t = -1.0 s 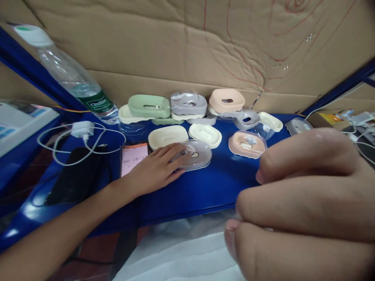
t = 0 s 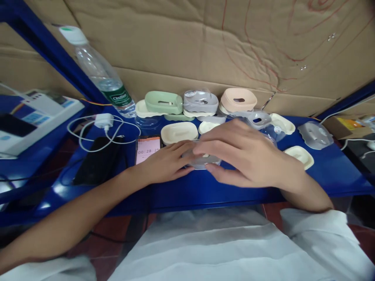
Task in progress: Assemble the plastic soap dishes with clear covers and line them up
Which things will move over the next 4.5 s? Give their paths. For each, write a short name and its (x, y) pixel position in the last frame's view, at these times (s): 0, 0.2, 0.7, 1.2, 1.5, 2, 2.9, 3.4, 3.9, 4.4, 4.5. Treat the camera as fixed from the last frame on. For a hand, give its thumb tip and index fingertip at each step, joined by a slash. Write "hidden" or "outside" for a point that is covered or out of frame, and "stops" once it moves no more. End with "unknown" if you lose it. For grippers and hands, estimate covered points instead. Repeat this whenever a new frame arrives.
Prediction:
grey soap dish with clear cover: (204, 160) (205, 162) (290, 138) (325, 163) stops
cream soap dish base: (179, 133) (179, 133) (179, 133) (181, 136) (184, 141) (195, 152) (196, 152) (192, 159) hidden hidden hidden
green slotted soap dish: (163, 101) (163, 101) (163, 101) (163, 101) (163, 101) (163, 101) (164, 99) (200, 144) (195, 154) stops
cream soap dish base: (144, 109) (144, 109) (144, 109) (144, 109) (144, 109) (144, 109) (144, 109) (144, 109) (142, 129) (155, 124) (158, 124)
right hand: (210, 168)/(194, 158) (211, 182)/(198, 152) (281, 157)/(299, 132) (309, 163)/(336, 160) (306, 153)/(327, 138) (211, 143)/(204, 144) (167, 110)/(173, 112) (206, 160)/(202, 152) (200, 167)/(191, 159) (204, 167)/(193, 163) (203, 168)/(193, 163)

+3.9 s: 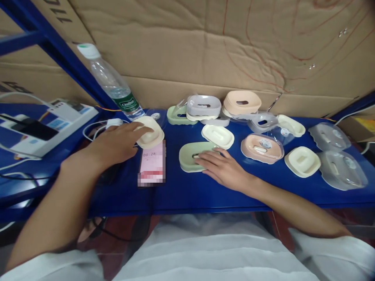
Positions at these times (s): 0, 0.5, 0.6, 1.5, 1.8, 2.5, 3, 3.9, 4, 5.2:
green slotted soap dish: (197, 156) (200, 157) (200, 157) (199, 161) (198, 161) (197, 162) (195, 162) (196, 164) (196, 164) outside
cream soap dish base: (149, 132) (161, 127) (163, 127) (184, 134) stops
clear cover with sticker: (155, 117) (155, 117) (155, 117) (156, 117) (154, 117) (171, 120) (197, 155) (196, 159) (197, 159) outside
left hand: (136, 144)/(151, 132) (155, 134)/(158, 134) (160, 134)/(164, 135) (163, 125)/(154, 116) (163, 124)/(153, 114) (161, 124)/(167, 118) (191, 176)/(200, 150) (193, 178)/(206, 148) (195, 178)/(205, 147) (186, 150)/(189, 133)
right hand: (203, 170)/(194, 161) (206, 170)/(196, 165) (206, 170)/(196, 165) (205, 176)/(196, 170) (205, 176)/(196, 169) (209, 174)/(203, 160) (212, 170)/(206, 144) (210, 175)/(201, 150) (210, 176)/(201, 150) (337, 159)/outside

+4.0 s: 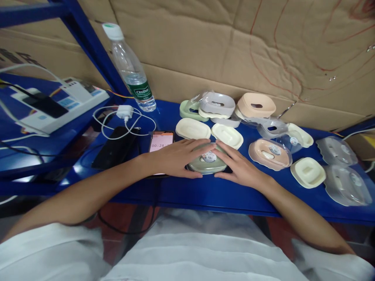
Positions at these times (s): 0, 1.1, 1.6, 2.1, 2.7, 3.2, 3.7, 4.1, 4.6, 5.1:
green slotted soap dish: (207, 161) outside outside outside stops
cream soap dish base: (193, 130) (193, 130) (194, 130) (196, 138) (197, 135) (195, 131) (192, 128) stops
clear cover with sticker: (208, 156) outside outside outside stops
off-white soap dish base: (227, 136) (227, 136) (227, 136) (227, 136) (226, 145) (225, 146) (225, 143) (220, 147) (214, 153) (213, 153)
grey slotted soap dish: (217, 104) (217, 104) (217, 104) (217, 104) (217, 104) (217, 104) (217, 104) (217, 104) (218, 112) (225, 117)
left hand: (201, 175)/(215, 146) (194, 146)/(199, 129) (194, 147)/(198, 135) (193, 149)/(198, 147) (193, 143)/(196, 142) (190, 139)/(192, 138) (187, 136)/(189, 136) (186, 136)/(188, 136) (194, 145)/(200, 139) (198, 161)/(201, 160)
right hand: (215, 175)/(211, 147) (345, 174)/outside (358, 191)/outside (334, 168)/(343, 151) (230, 160)/(223, 154) (226, 161)/(223, 150) (235, 153)/(230, 149) (231, 158)/(226, 155) (223, 135)/(224, 117) (241, 122)/(233, 120)

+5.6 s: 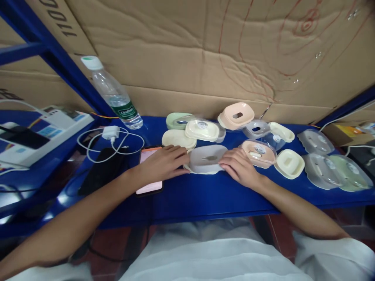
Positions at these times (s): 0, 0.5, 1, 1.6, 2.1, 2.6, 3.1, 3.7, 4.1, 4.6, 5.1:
grey slotted soap dish: (207, 158) (203, 158) (202, 160) (205, 161) (207, 159) (211, 159) (205, 163) (208, 166) (236, 149) (306, 122) (290, 130)
clear cover with sticker: (185, 121) (185, 121) (185, 121) (185, 121) (190, 118) (207, 152) (205, 157) (207, 161) (237, 145) (306, 118) (291, 126)
left hand: (189, 171)/(185, 164) (190, 173)/(196, 157) (193, 174)/(195, 159) (187, 152)/(191, 141) (180, 121)/(182, 114) (188, 164)/(199, 158) (194, 172)/(204, 165) (191, 174)/(204, 170) (185, 171)/(198, 173) (188, 170)/(197, 169) (193, 172)/(196, 171)
right hand: (221, 165)/(216, 165) (213, 169)/(203, 164) (212, 171)/(205, 160) (212, 172)/(204, 162) (211, 172)/(204, 162) (216, 166)/(211, 149) (215, 170)/(209, 149) (213, 179)/(208, 151) (237, 170)/(235, 143) (299, 128)/(314, 113) (287, 136)/(298, 123)

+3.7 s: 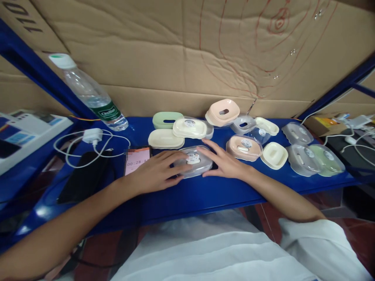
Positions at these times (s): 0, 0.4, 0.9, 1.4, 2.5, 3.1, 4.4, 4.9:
grey slotted soap dish: (193, 162) (216, 143) (287, 116) (274, 124) (261, 127) stops
clear cover with sticker: (193, 158) (218, 140) (288, 113) (275, 121) (270, 124) stops
pink soap dish with clear cover: (244, 148) (244, 148) (244, 148) (244, 148) (219, 155) (208, 156) (223, 152) (309, 127)
cream soap dish base: (190, 129) (190, 129) (190, 129) (190, 129) (185, 143) (164, 136) stops
clear cover with sticker: (190, 125) (190, 125) (190, 125) (190, 125) (185, 139) (162, 132) stops
left hand: (180, 173)/(193, 168) (173, 170)/(183, 170) (176, 169)/(185, 167) (181, 170)/(185, 169) (181, 168)/(191, 157) (168, 149)/(171, 137) (182, 173)/(192, 154) (181, 170)/(190, 162)
right hand: (203, 176)/(195, 149) (223, 165)/(219, 138) (283, 122)/(294, 108) (272, 130)/(282, 118) (226, 169)/(219, 146) (209, 174)/(202, 148) (232, 168)/(224, 147) (305, 133)/(320, 122)

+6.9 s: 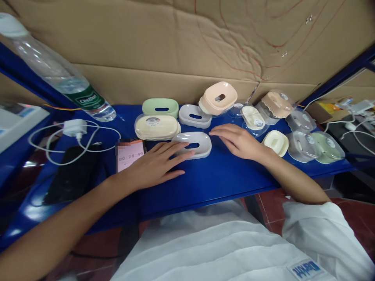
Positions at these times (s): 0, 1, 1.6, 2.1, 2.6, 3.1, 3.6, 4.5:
cream soap dish base: (163, 134) (163, 134) (163, 134) (163, 134) (163, 134) (163, 134) (163, 134) (182, 139)
cream soap dish base: (156, 127) (165, 124) (174, 138) (165, 136) (182, 137) (172, 151) (187, 174) hidden
clear cover with sticker: (154, 123) (159, 117) (154, 125) (157, 110) (157, 118) stops
grey slotted soap dish: (192, 145) (190, 149) (199, 163) (199, 163) (199, 163) (200, 156) (195, 160) (196, 162)
left hand: (182, 169)/(193, 153) (158, 126)/(148, 119) (158, 125)/(154, 122) (147, 121)/(143, 119) (171, 150)/(173, 142) (175, 157)/(174, 152) (177, 172)/(187, 162) (169, 151)/(173, 148)
right hand: (221, 139)/(206, 135) (210, 156)/(202, 148) (201, 149)/(190, 142) (180, 139)/(178, 139) (202, 170)/(194, 147) (204, 181)/(197, 163) (191, 185)/(190, 163) (197, 183)/(193, 167)

